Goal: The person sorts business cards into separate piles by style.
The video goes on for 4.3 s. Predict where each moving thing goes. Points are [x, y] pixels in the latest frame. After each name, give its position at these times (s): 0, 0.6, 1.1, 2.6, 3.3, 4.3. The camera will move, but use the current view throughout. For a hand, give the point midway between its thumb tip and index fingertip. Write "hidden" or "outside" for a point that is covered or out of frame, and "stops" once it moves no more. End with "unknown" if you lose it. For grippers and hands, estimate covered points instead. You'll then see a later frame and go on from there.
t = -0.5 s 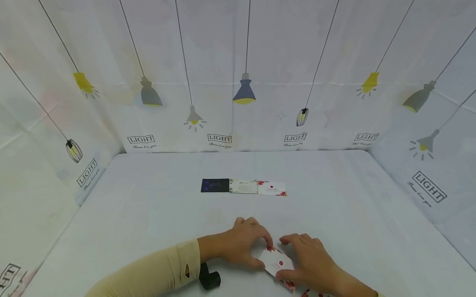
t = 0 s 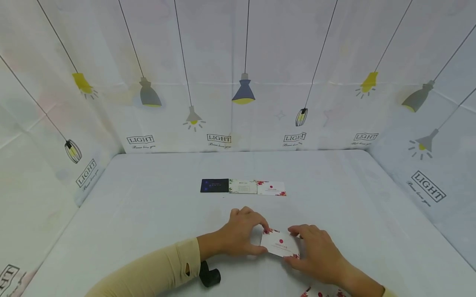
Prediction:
white business card with red flowers: [280, 243] [279, 206] [276, 191] [271, 186] stops
left hand: [273, 238] [271, 206] [269, 191] [266, 186] [267, 186] [280, 205]
right hand: [291, 242] [293, 205] [290, 190] [285, 185] [285, 184] [296, 246]

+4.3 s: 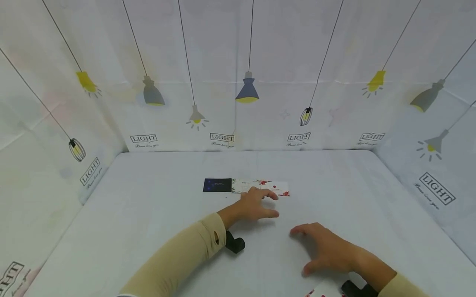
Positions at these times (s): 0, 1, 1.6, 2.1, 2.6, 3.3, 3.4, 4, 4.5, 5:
white business card with red flowers: [324, 294] [304, 275] [303, 275] [298, 261] [298, 259] [298, 257] [298, 256] [295, 238] [289, 217] [282, 196]
left hand: [284, 206] [295, 259] [294, 259] [294, 259] [293, 256] [293, 254] [293, 252] [288, 234] [282, 214] [276, 194]
right hand: [300, 248] [300, 241] [302, 260] [302, 256] [303, 254] [302, 256] [302, 255] [302, 237] [302, 217] [295, 196]

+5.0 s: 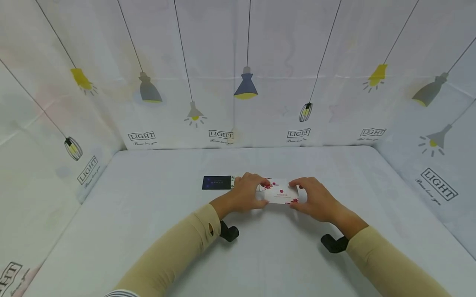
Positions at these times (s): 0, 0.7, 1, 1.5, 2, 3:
white business card with red flowers: [281, 194] [276, 185] stops
left hand: [275, 192] [271, 184] stops
right hand: [294, 194] [288, 184] [288, 183] [287, 183] stops

